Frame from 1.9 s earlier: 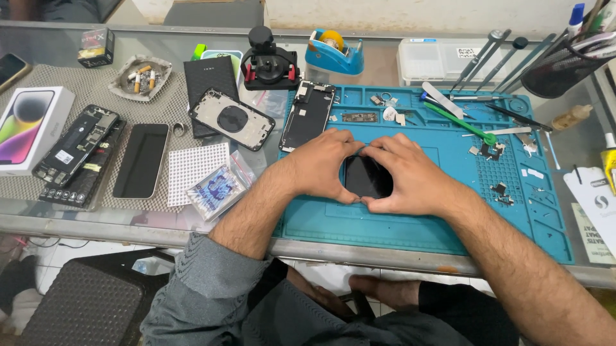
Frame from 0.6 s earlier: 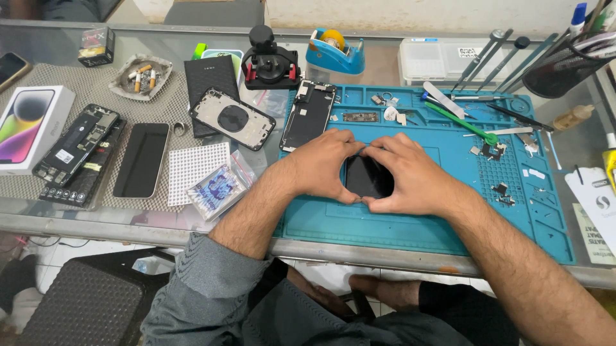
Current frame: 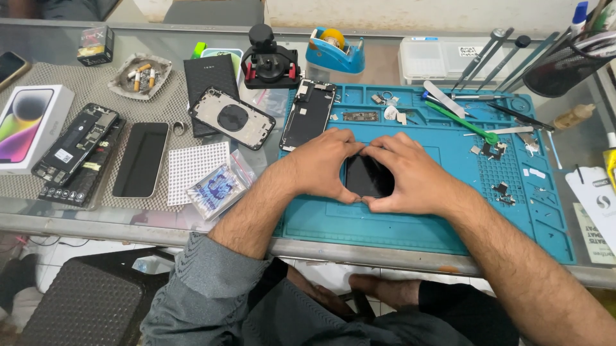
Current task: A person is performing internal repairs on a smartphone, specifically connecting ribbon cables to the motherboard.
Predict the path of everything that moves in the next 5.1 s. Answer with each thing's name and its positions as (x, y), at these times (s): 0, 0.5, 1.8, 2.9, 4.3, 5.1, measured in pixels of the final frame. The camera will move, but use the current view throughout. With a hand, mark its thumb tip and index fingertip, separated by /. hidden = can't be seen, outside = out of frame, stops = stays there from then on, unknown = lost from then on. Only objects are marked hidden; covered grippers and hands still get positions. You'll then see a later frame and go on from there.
black assembled iPhone: (370, 176) (371, 176) (381, 159) (49, 173) outside outside
left hand: (359, 203)/(360, 148) (358, 202)/(359, 150) (368, 178)/(375, 108) (58, 171)/(64, 162) (27, 94)/outside (76, 113)/(25, 79)
right hand: (366, 205)/(363, 155) (367, 204)/(363, 155) (369, 185)/(371, 130) (194, 202)/(193, 121) unknown

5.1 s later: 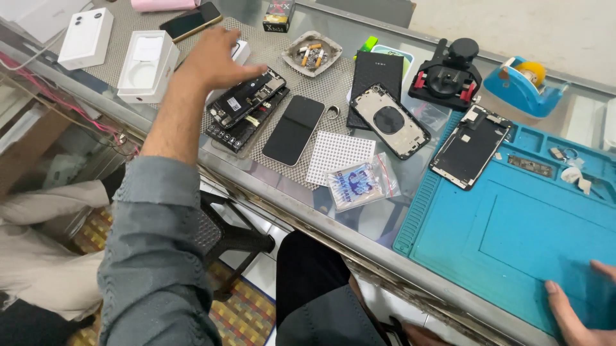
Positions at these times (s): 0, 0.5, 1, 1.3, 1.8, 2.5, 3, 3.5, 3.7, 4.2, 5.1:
opened phone body with exposed battery and motherboard: (246, 98) (251, 98) (380, 123) (545, 210) (594, 226) (553, 248) (559, 245) stops
black phone display panel: (471, 146) (471, 146) (471, 146) (471, 146) (471, 146) (480, 136) (561, 166) (596, 174) outside (594, 210) (587, 209)
left hand: (264, 73)/(236, 31) (267, 106)/(237, 98) (409, 124)/(389, 116) (608, 217)/(545, 189) (531, 158)/(498, 153) (499, 159)/(470, 131) (590, 190)/(558, 151) outside/(552, 147) outside/(573, 128) (573, 206)/(587, 190) (552, 203)/(576, 201)

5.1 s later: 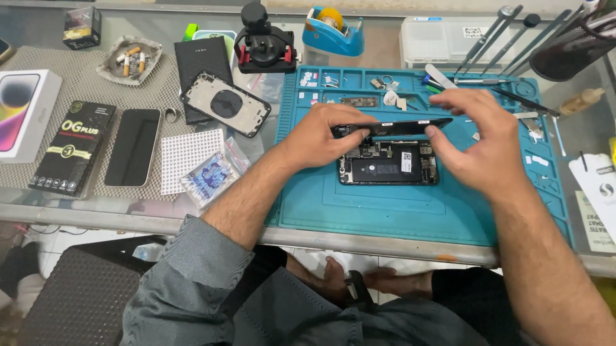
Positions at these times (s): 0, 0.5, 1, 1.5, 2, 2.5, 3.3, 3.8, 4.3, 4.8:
black phone display panel: (393, 127) (391, 128) (387, 131) (385, 135) (381, 132) (386, 131) stops
right hand: (432, 127)/(433, 102) (455, 133)/(446, 132) (429, 176)/(426, 164) (415, 169)/(419, 165) (392, 154)/(386, 149) (380, 153)/(379, 148) (380, 152)/(378, 149) (382, 154)/(380, 152) (385, 157)/(382, 153) (387, 161)/(380, 155)

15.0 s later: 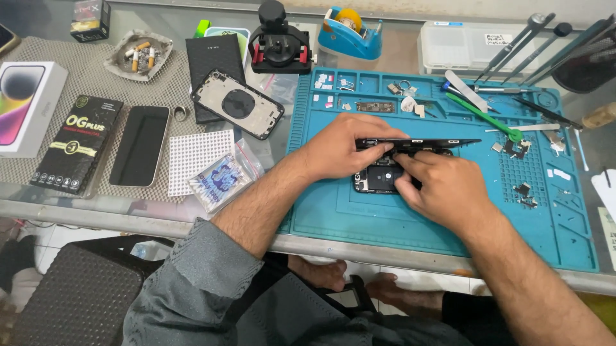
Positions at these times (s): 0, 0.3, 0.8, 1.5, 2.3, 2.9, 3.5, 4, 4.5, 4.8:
right hand: (408, 170)/(399, 161) (405, 172)/(398, 160) (399, 172)/(396, 160) (401, 160)/(395, 156) (398, 164)/(393, 160) (399, 167)/(391, 163) (397, 168)/(388, 157) stops

